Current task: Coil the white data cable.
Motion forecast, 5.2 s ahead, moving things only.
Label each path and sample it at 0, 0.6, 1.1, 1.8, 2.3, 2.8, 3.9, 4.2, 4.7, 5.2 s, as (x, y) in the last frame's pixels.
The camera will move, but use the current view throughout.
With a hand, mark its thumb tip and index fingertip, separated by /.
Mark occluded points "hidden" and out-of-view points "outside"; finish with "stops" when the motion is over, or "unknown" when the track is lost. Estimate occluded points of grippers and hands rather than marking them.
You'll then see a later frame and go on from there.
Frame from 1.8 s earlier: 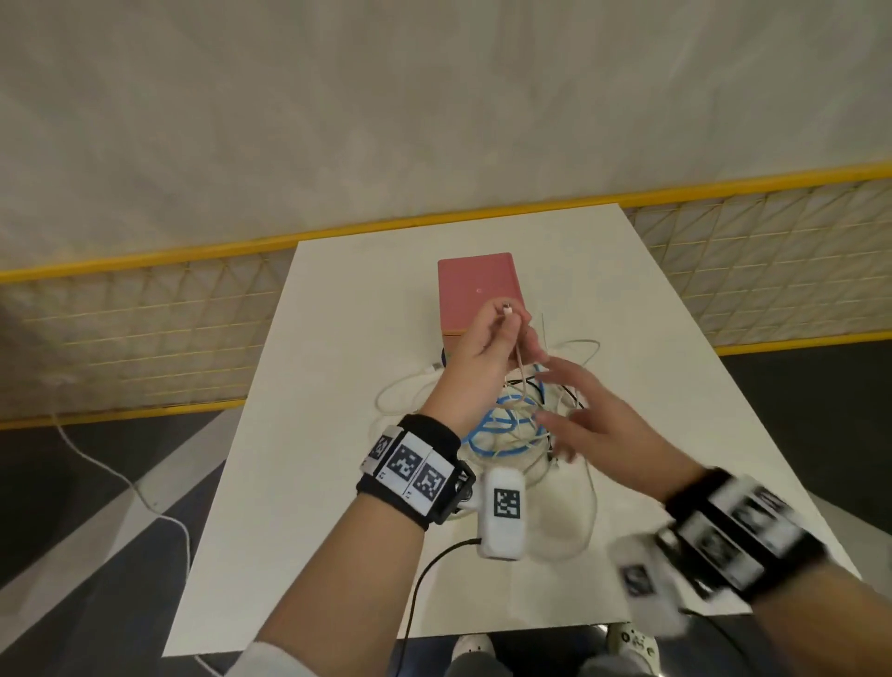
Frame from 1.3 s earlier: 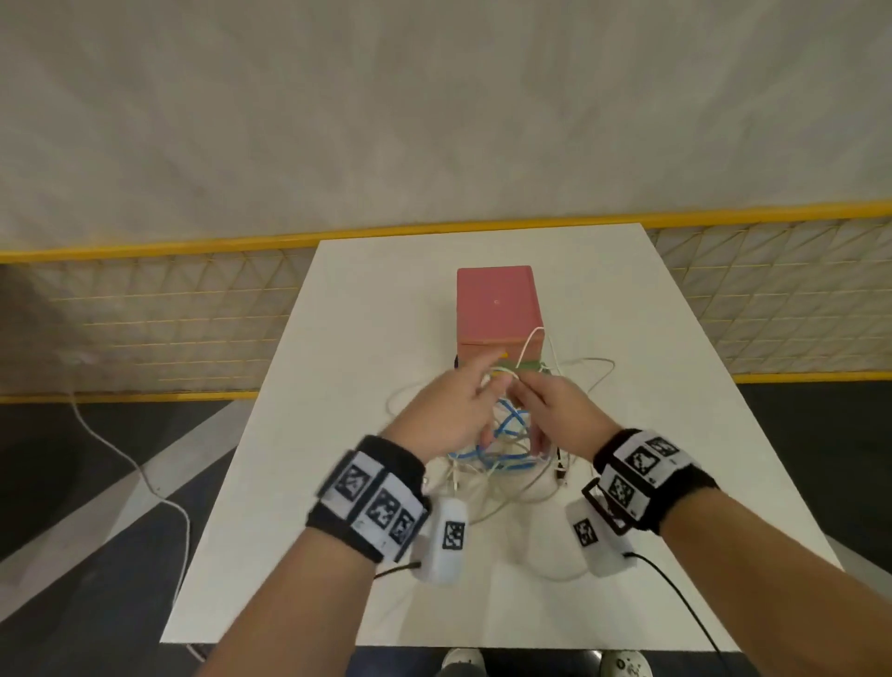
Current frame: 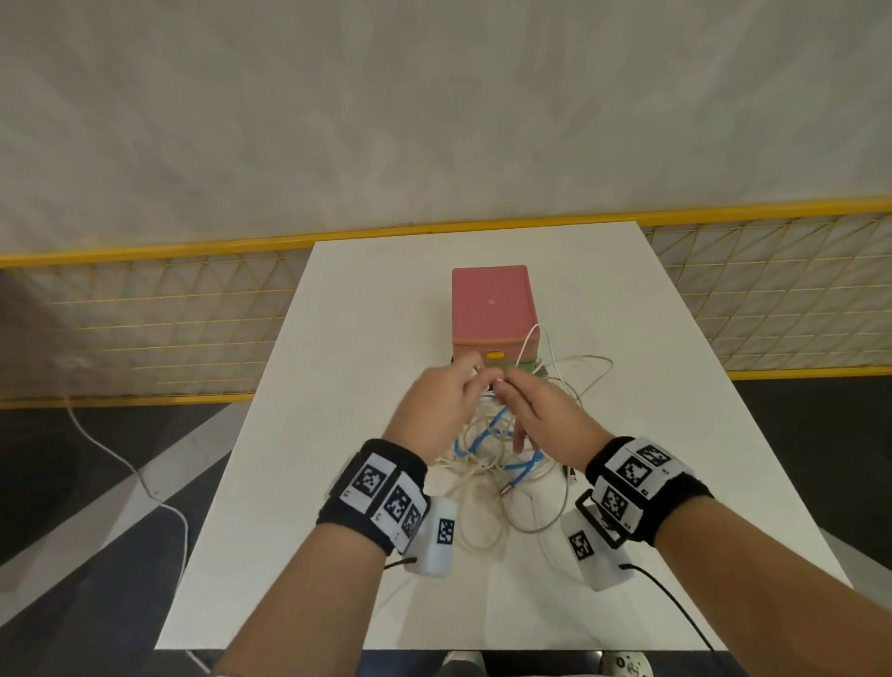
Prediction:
white data cable: (495, 380) (502, 385) (505, 394) (474, 396) (481, 384) (518, 353) (482, 360) (451, 342) (442, 296) (448, 322)
left hand: (498, 367)/(481, 382) (501, 375)/(487, 384) (504, 384)/(485, 400) (443, 367)/(460, 383) (467, 309)/(488, 324) (524, 358)/(506, 392) (512, 354)/(515, 356) (435, 304)/(417, 340) (388, 259)/(387, 276) (443, 304)/(423, 312)
right hand: (498, 386)/(498, 403) (510, 396)/(514, 416) (517, 409)/(513, 425) (499, 429)/(506, 433) (500, 407)/(510, 429) (535, 351)/(530, 372) (502, 366)/(495, 392) (512, 378)/(511, 398) (515, 369)/(514, 393) (516, 380)/(516, 406)

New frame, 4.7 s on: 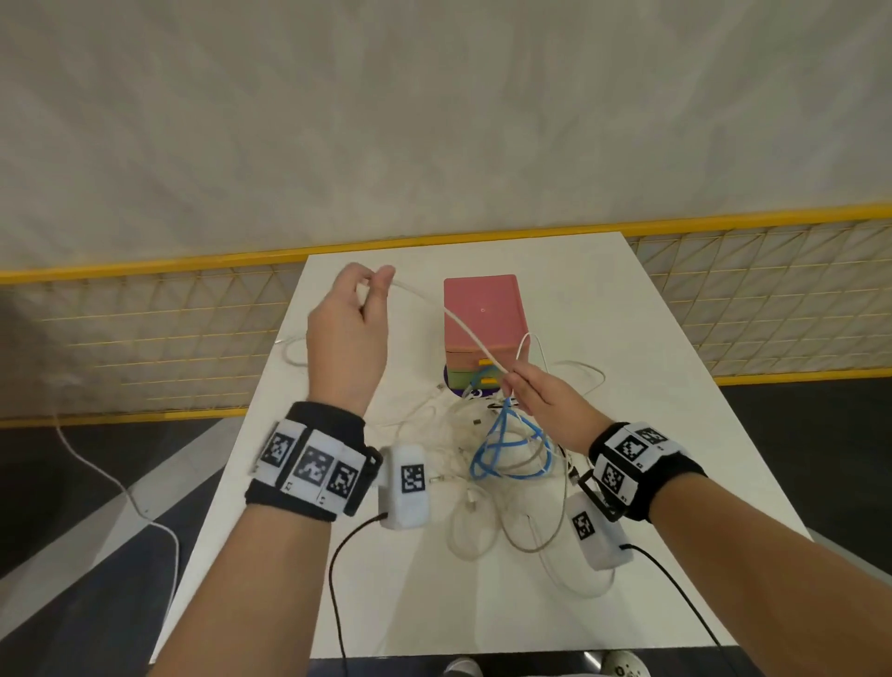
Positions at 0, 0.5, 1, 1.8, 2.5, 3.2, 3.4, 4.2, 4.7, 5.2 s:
white data cable: (435, 303) (441, 328) (458, 338) (334, 356) (330, 384) (309, 367) (313, 363) (350, 373) stops
white data cable: hidden hidden hidden (432, 484) (438, 422) (431, 375) (442, 391) (491, 363) (490, 337) (496, 328)
left hand: (382, 269)/(381, 285) (435, 311)/(416, 319) (445, 322)/(438, 324) (388, 368)/(395, 382) (395, 387)/(401, 388) (381, 279)/(391, 319) (441, 300)/(439, 322) (490, 335)/(477, 344) (469, 311)/(461, 327) (477, 308)/(473, 321)
right hand: (507, 373)/(506, 397) (508, 383)/(507, 408) (512, 379)/(509, 399) (452, 449)/(443, 454) (451, 435)/(453, 430) (471, 407)/(466, 433) (495, 408)/(500, 434) (518, 371)/(516, 397) (517, 356)/(510, 372) (515, 346)/(514, 362)

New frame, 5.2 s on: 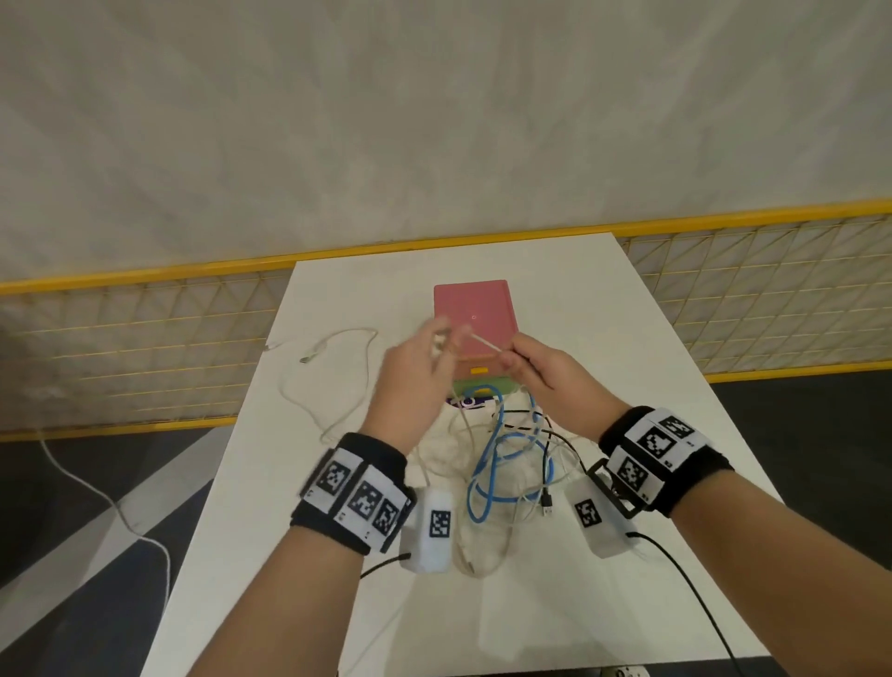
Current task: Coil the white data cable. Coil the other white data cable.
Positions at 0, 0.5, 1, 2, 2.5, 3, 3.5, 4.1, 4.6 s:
white data cable: (337, 388) (336, 391) (335, 393) (278, 394) (278, 394) (295, 390) (313, 380) (303, 372) (302, 373)
white data cable: (485, 342) (489, 371) (490, 363) (363, 300) (317, 330) (329, 349) (328, 335) (324, 320) (322, 320)
white data cable: hidden hidden hidden hidden (430, 428) (421, 391) (442, 381) (420, 365) (444, 391)
left hand: (466, 322)/(462, 334) (507, 362)/(495, 370) (488, 338)/(485, 309) (359, 341)/(374, 343) (360, 359)/(361, 380) (395, 389)/(379, 392) (414, 329)/(428, 334) (385, 279)/(379, 262) (395, 281)/(397, 300)
right hand: (506, 358)/(505, 375) (504, 365)/(507, 380) (513, 373)/(512, 388) (433, 326)/(413, 261) (455, 456)/(452, 449) (459, 436)/(464, 435) (474, 405)/(455, 390) (483, 441)/(475, 437) (502, 390)/(507, 414)

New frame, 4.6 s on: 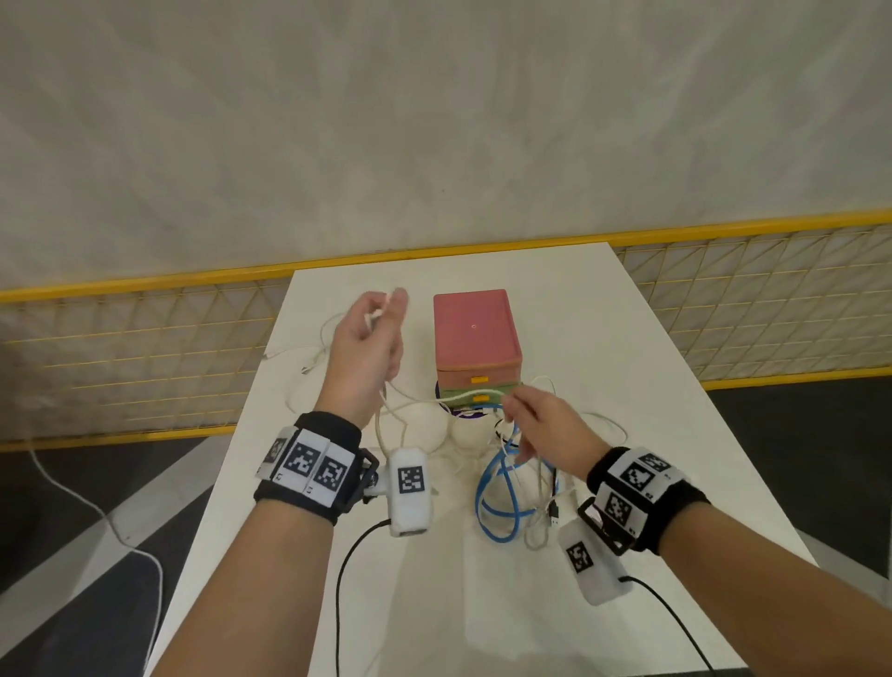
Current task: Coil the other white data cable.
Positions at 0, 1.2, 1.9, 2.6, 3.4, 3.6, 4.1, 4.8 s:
white data cable: (307, 384) (328, 396) (308, 392) (306, 396) (314, 401) (294, 404) (290, 403) (312, 401)
white data cable: (446, 401) (479, 379) (474, 353) (466, 355) (438, 376) (378, 311) (395, 343) (377, 327)
white data cable: hidden hidden hidden hidden (531, 539) (531, 539) (512, 487) (449, 355)
left hand: (399, 292)/(402, 311) (487, 370)/(489, 391) (440, 320)/(434, 346) (449, 316)/(455, 303) (444, 384)/(436, 374) (412, 361)/(397, 332) (380, 354)/(366, 401) (438, 308)/(442, 342)
right hand: (504, 399)/(509, 423) (491, 379)/(492, 407) (514, 383)/(509, 405) (508, 383)/(496, 399) (464, 382)/(467, 396) (442, 357)/(421, 297) (507, 424)/(501, 430) (463, 371)/(454, 388)

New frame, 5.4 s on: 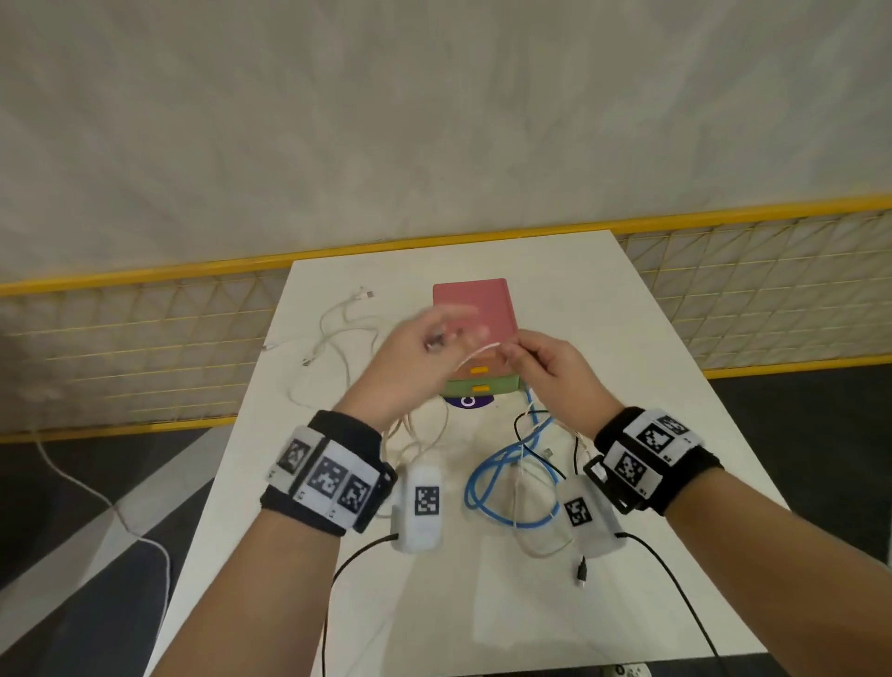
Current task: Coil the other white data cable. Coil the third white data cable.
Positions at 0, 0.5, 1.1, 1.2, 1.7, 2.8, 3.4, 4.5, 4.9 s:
white data cable: (314, 391) (314, 400) (311, 404) (318, 404) (311, 405) (314, 391) (306, 377) (295, 388) (313, 404)
white data cable: (482, 349) (470, 353) (462, 347) (450, 354) (487, 380) (481, 347) (459, 321) (388, 340) (389, 348)
white data cable: hidden hidden hidden hidden hidden (533, 507) (533, 507) (533, 507) (516, 410)
left hand: (485, 327)/(484, 325) (449, 337)/(449, 315) (467, 338)/(455, 307) (499, 367)/(492, 365) (469, 360)/(466, 352) (463, 335)/(457, 351) (404, 284)/(404, 285) (387, 362)/(388, 377) (440, 374)/(419, 412)
right hand: (505, 347)/(495, 366) (488, 358)/(475, 376) (489, 376)/(481, 400) (486, 380)/(482, 401) (504, 382)/(488, 392) (502, 360)/(489, 374) (520, 360)/(506, 377) (481, 427)/(480, 432) (505, 482)/(511, 464)

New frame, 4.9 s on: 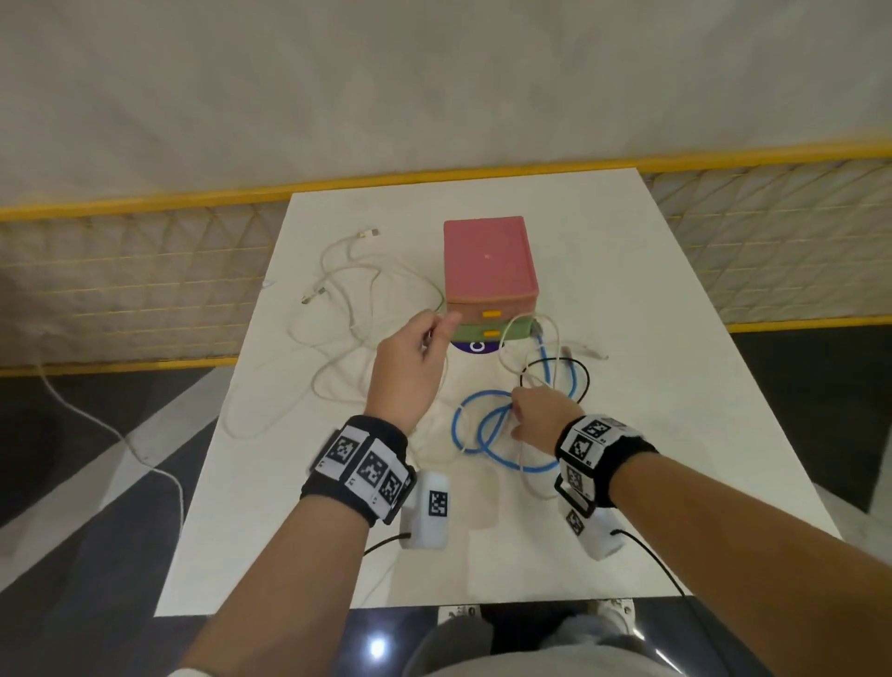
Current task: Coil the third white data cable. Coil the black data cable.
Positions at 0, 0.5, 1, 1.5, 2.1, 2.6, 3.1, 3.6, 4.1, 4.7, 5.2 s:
white data cable: (318, 342) (318, 333) (318, 326) (312, 328) (312, 326) (311, 332) (309, 336) (309, 333) (287, 327) (320, 332) (332, 335)
white data cable: (530, 356) (513, 333) (486, 344) (521, 275) (513, 279) (520, 271) (509, 290) (511, 286) (428, 286) (407, 280) (429, 279)
black data cable: (560, 370) (560, 370) (560, 370) (560, 370) (560, 370) (560, 370) (560, 370) (560, 370) (560, 370) (557, 375) (595, 414)
left hand: (454, 314)/(431, 353) (475, 286)/(488, 319) (462, 229)/(463, 284) (500, 279)/(472, 320) (486, 253)/(465, 290) (485, 250)/(467, 281) (492, 267)/(473, 303) (478, 263)/(465, 292) (380, 258)/(346, 220) (468, 312)/(482, 315) (500, 298)/(509, 323)
right hand: (513, 427)/(520, 410) (521, 344)/(526, 335) (500, 366)/(493, 377) (541, 278)/(531, 292) (539, 292)/(534, 308) (542, 289)/(534, 306) (527, 301)/(517, 319) (539, 305)/(531, 325) (493, 280)/(458, 233) (583, 418)/(560, 420) (556, 369)/(552, 386)

